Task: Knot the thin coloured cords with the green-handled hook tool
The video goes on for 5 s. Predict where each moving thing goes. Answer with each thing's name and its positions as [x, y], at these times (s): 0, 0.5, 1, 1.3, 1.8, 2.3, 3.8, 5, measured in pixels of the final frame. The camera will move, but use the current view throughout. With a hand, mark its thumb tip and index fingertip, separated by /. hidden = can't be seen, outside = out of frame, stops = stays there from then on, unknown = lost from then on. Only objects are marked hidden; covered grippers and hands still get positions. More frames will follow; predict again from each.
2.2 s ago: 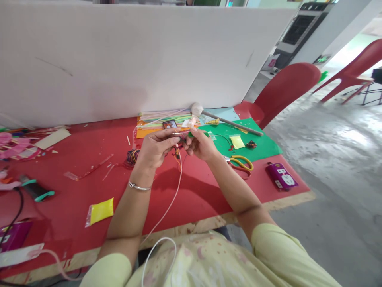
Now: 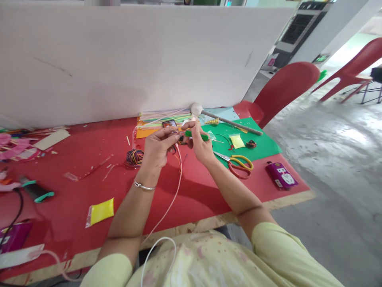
green-handled hook tool: [195, 136] [193, 134] [195, 139] [195, 140] [202, 138] [192, 137] [196, 135] [201, 135]
thin coloured cords: [180, 143] [179, 143] [182, 141] [180, 143] [176, 150] [181, 148] [182, 146] [192, 147]
left hand: [181, 136]/[177, 129] [181, 135]/[178, 130] [178, 133]/[174, 125] [182, 135]/[178, 129] [174, 144]/[175, 137] [180, 139]/[181, 137] [176, 145]/[176, 138] [176, 146]/[177, 139]
right hand: [193, 122]/[183, 131] [196, 120]/[182, 128] [193, 128]/[179, 138] [193, 135]/[182, 144] [197, 140]/[190, 143] [188, 126]/[174, 139] [190, 125]/[190, 142] [186, 132]/[187, 148]

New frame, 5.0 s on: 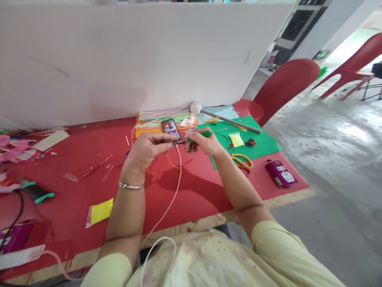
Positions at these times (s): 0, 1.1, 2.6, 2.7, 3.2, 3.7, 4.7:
thin coloured cords: [190, 146] [190, 146] [181, 142] [181, 142] [181, 142] [181, 142] [178, 139]
left hand: [175, 145]/[176, 139] [175, 145]/[177, 139] [174, 141]/[175, 135] [173, 140]/[175, 134] [173, 140]/[175, 135] [171, 139]/[175, 135] [174, 135]/[172, 127]

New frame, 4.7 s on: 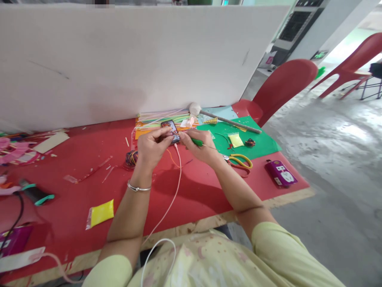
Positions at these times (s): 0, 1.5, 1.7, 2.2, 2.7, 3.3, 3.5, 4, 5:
green-handled hook tool: [196, 142] [196, 149] [198, 150] [197, 152] [202, 147] [193, 135] [192, 135] [193, 136] [191, 142]
left hand: [174, 136]/[172, 128] [174, 140]/[173, 136] [174, 143]/[174, 140] [171, 141]/[170, 135] [172, 144]/[172, 140] [177, 139]/[177, 132] [177, 137]/[173, 131] [175, 133]/[171, 127] [175, 137]/[172, 133]
right hand: [180, 135]/[182, 145] [184, 148]/[180, 144] [185, 149]/[180, 148] [181, 148]/[178, 143] [186, 147]/[182, 149] [192, 125]/[175, 140] [192, 124]/[175, 140] [192, 126]/[177, 138] [184, 147]/[179, 142]

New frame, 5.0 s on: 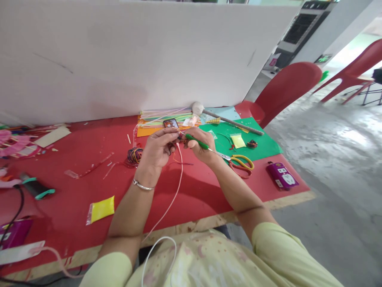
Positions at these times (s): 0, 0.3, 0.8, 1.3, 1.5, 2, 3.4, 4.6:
green-handled hook tool: [196, 141] [198, 141] [201, 144] [200, 141] [198, 145] [194, 149] [201, 144] [195, 151]
right hand: [189, 146]/[183, 141] [190, 147]/[184, 141] [185, 147]/[183, 138] [189, 135]/[184, 137] [186, 138]/[182, 137] [179, 142]/[180, 136] [185, 145]/[183, 137] [181, 152]/[181, 139]

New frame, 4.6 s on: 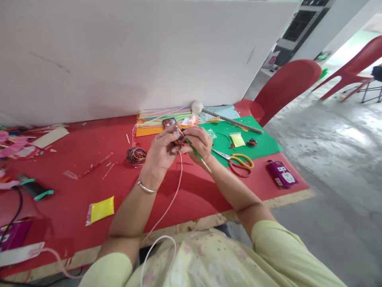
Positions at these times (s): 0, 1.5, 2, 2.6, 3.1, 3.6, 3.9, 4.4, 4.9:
green-handled hook tool: [195, 151] hidden hidden [186, 127] [182, 129] [190, 133] [196, 136] [199, 144] [196, 150]
thin coloured cords: [179, 142] [180, 143] [183, 142] [176, 134] [169, 136] [174, 138] [174, 144] [173, 149] [170, 151]
left hand: [181, 135]/[179, 127] [180, 131]/[175, 122] [182, 129]/[175, 120] [175, 118]/[166, 111] [168, 121]/[160, 111] [174, 129]/[169, 119] [176, 134]/[172, 123] [171, 136]/[169, 127] [171, 138]/[168, 127]

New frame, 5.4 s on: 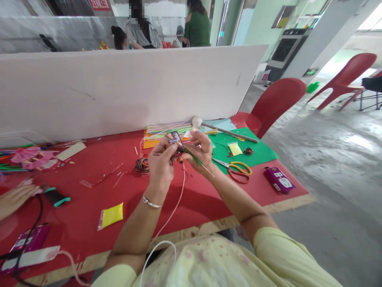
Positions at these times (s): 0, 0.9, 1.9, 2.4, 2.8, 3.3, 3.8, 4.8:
green-handled hook tool: [196, 159] [196, 158] [212, 153] [199, 149] [202, 149] [206, 150] [197, 148] [191, 145]
thin coloured cords: [178, 155] [179, 153] [178, 160] [186, 154] [182, 151] [176, 164] [188, 157] [179, 158]
left hand: [179, 145]/[173, 137] [180, 143]/[177, 134] [179, 154]/[180, 143] [181, 147]/[179, 136] [180, 147]/[179, 137] [174, 158]/[179, 150] [183, 148]/[184, 143] [181, 148]/[178, 139]
right hand: [182, 159]/[180, 147] [181, 160]/[181, 145] [197, 155]/[191, 156] [194, 139]/[184, 136] unknown

